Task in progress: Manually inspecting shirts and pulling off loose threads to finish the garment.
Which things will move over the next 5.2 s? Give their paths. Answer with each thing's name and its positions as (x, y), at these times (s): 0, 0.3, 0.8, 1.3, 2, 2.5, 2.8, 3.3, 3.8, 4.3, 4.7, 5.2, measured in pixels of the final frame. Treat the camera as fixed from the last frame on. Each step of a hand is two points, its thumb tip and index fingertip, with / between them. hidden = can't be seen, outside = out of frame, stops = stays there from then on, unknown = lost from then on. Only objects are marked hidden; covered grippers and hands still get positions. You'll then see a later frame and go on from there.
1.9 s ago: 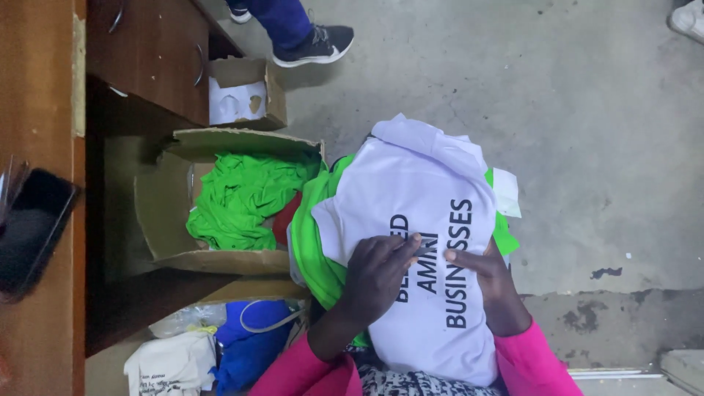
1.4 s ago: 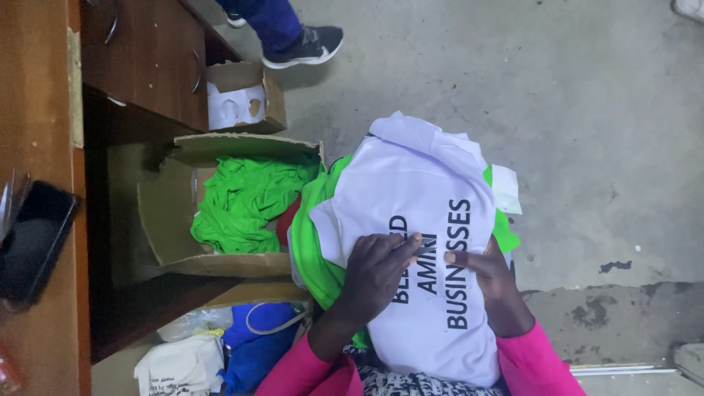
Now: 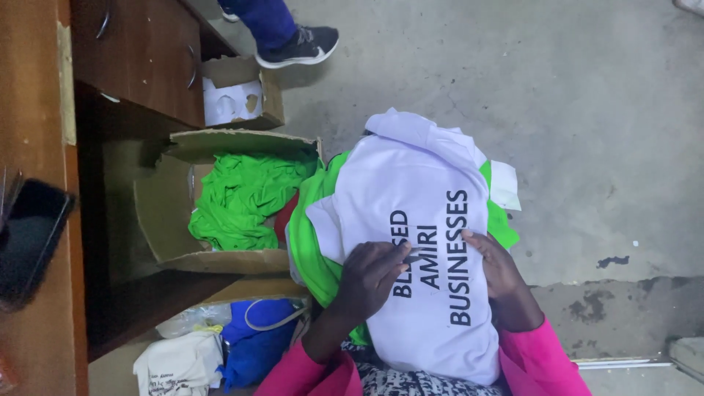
small metal thread snips: (410, 260) (412, 260) (409, 259) (411, 257) (413, 249) (413, 262) (413, 262) (416, 260) (417, 253) (426, 280) stops
left hand: (403, 264)/(412, 246) (404, 266)/(414, 247) (399, 263)/(407, 244) (400, 262)/(412, 244) (400, 254)/(412, 243) (401, 267)/(411, 252) (401, 268)/(413, 252) (404, 266)/(416, 251) (400, 260)/(414, 249) (415, 285)/(423, 265) (416, 288)/(423, 271) (416, 289)/(427, 273)
right hand: (464, 229)/(457, 225) (431, 249)/(429, 221) (442, 244)/(436, 222) (440, 246)/(433, 224) (442, 249)/(433, 226) (444, 245)/(434, 223) (444, 245)/(435, 221) (438, 245)/(431, 221) (443, 246)/(433, 222) (455, 261)/(441, 225) (446, 280)/(437, 246) (446, 280)/(437, 251)

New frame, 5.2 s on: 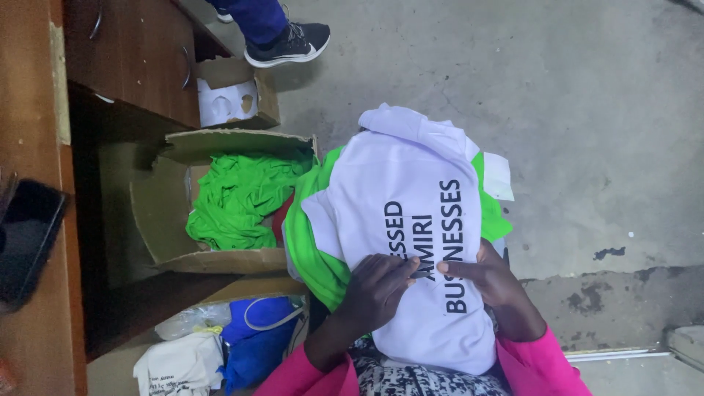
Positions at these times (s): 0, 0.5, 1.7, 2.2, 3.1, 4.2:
white shirt with black lettering: (412, 223) (413, 225) (413, 226) (423, 227) (429, 231) (429, 231)
small metal thread snips: (421, 272) (424, 267) (394, 248) (415, 255) (413, 249) (402, 245)
left hand: (409, 278)/(418, 260) (408, 272)/(420, 265) (392, 257)/(390, 239) (413, 262)/(406, 243) (408, 261)/(401, 243) (398, 254)/(399, 236)
right hand: (438, 268)/(428, 240) (437, 265)/(429, 238) (435, 226)/(420, 213) (456, 268)/(453, 240) (463, 256)/(455, 243) (460, 247)/(436, 234)

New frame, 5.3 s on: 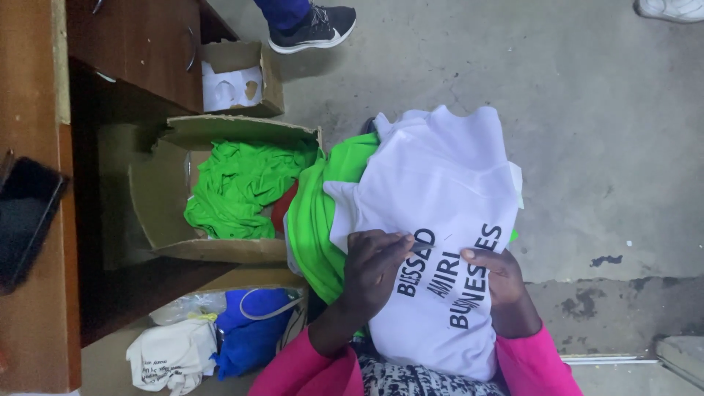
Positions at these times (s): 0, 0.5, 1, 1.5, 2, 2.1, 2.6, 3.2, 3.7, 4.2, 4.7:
white shirt with black lettering: (436, 236) (429, 228) (441, 226) (441, 227) (442, 227) (443, 228) (443, 223) stops
small metal thread snips: (416, 247) (408, 249) (413, 249) (415, 245) (418, 239) (418, 241) (413, 254) (416, 251) (417, 248) (409, 263) (415, 266)
left hand: (407, 251)/(415, 238) (400, 253)/(404, 235) (402, 254)/(408, 237) (404, 247)/(412, 235) (408, 242)/(414, 233) (407, 243)/(414, 234) (402, 259)/(410, 244) (404, 251)/(412, 244) (406, 250)/(412, 244) (401, 268)/(402, 250) (402, 269)/(406, 254)
right hand: (469, 260)/(460, 237) (455, 271)/(450, 224) (476, 254)/(460, 218) (472, 247)/(455, 218) (481, 246)/(465, 224) (481, 246)/(465, 224) (485, 243)/(467, 224) (488, 245)/(469, 230) (479, 238)/(454, 223) (470, 298)/(443, 251) (476, 259)/(454, 238)

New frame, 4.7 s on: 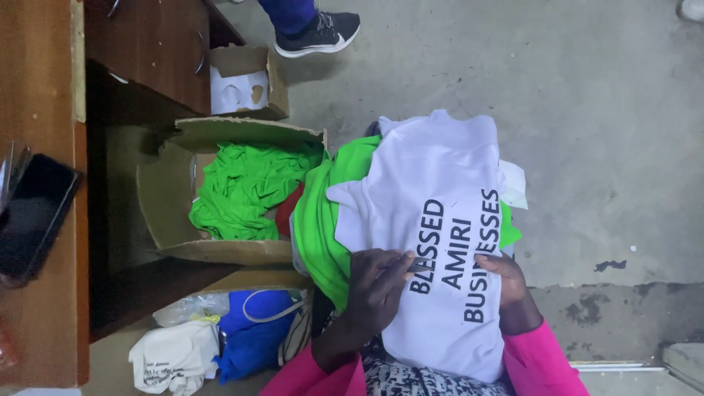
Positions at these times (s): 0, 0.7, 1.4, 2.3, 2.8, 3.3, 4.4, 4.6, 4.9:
small metal thread snips: (418, 266) (422, 266) (422, 261) (432, 290) (429, 286) (423, 280) (428, 274) (427, 273) (421, 288)
left hand: (406, 269)/(410, 254) (412, 269)/(413, 253) (411, 262)/(416, 251) (422, 292)/(426, 278) (416, 289)/(423, 275) (414, 282)/(416, 268) (417, 275)/(420, 267) (415, 274)/(414, 261) (410, 291)/(413, 276)
right hand: (478, 262)/(457, 241) (476, 262)/(456, 243) (475, 259)/(456, 242) (457, 300)/(442, 261) (476, 277)/(452, 251) (473, 273)/(448, 247) (481, 272)/(463, 251) stops

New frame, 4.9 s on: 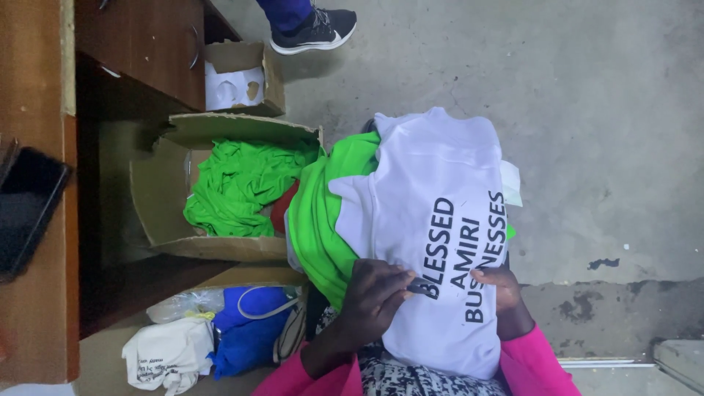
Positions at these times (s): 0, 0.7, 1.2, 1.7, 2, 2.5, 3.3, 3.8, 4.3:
small metal thread snips: (419, 286) (423, 287) (419, 285) (426, 282) (419, 280) (442, 322) (436, 283) (440, 313) (427, 319)
left hand: (408, 289)/(411, 274) (415, 288)/(415, 274) (407, 287)/(408, 273) (413, 284)/(415, 274) (411, 283)/(408, 268) (432, 318)/(441, 309) (421, 284)/(424, 272) (431, 320)/(437, 297) (423, 326)/(419, 301)
right hand: (474, 271)/(457, 250) (469, 272)/(451, 248) (452, 284)/(450, 232) (443, 276)/(440, 240) (450, 272)/(446, 241) (431, 263)/(450, 275) (448, 261)/(455, 287) (452, 259)/(452, 282) (454, 260)/(462, 273)

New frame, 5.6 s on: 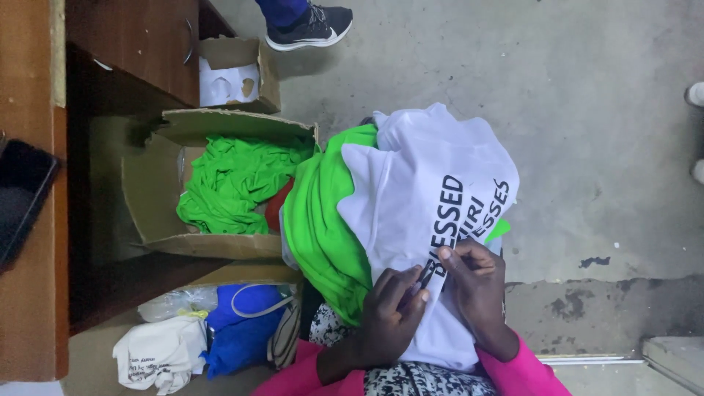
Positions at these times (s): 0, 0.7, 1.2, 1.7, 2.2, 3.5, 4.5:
left hand: (425, 291)/(421, 268) (428, 295)/(417, 273) (428, 292)/(419, 273) (429, 294)/(423, 284) (428, 294)/(418, 272) (422, 295)/(417, 276) (426, 298)/(421, 279)

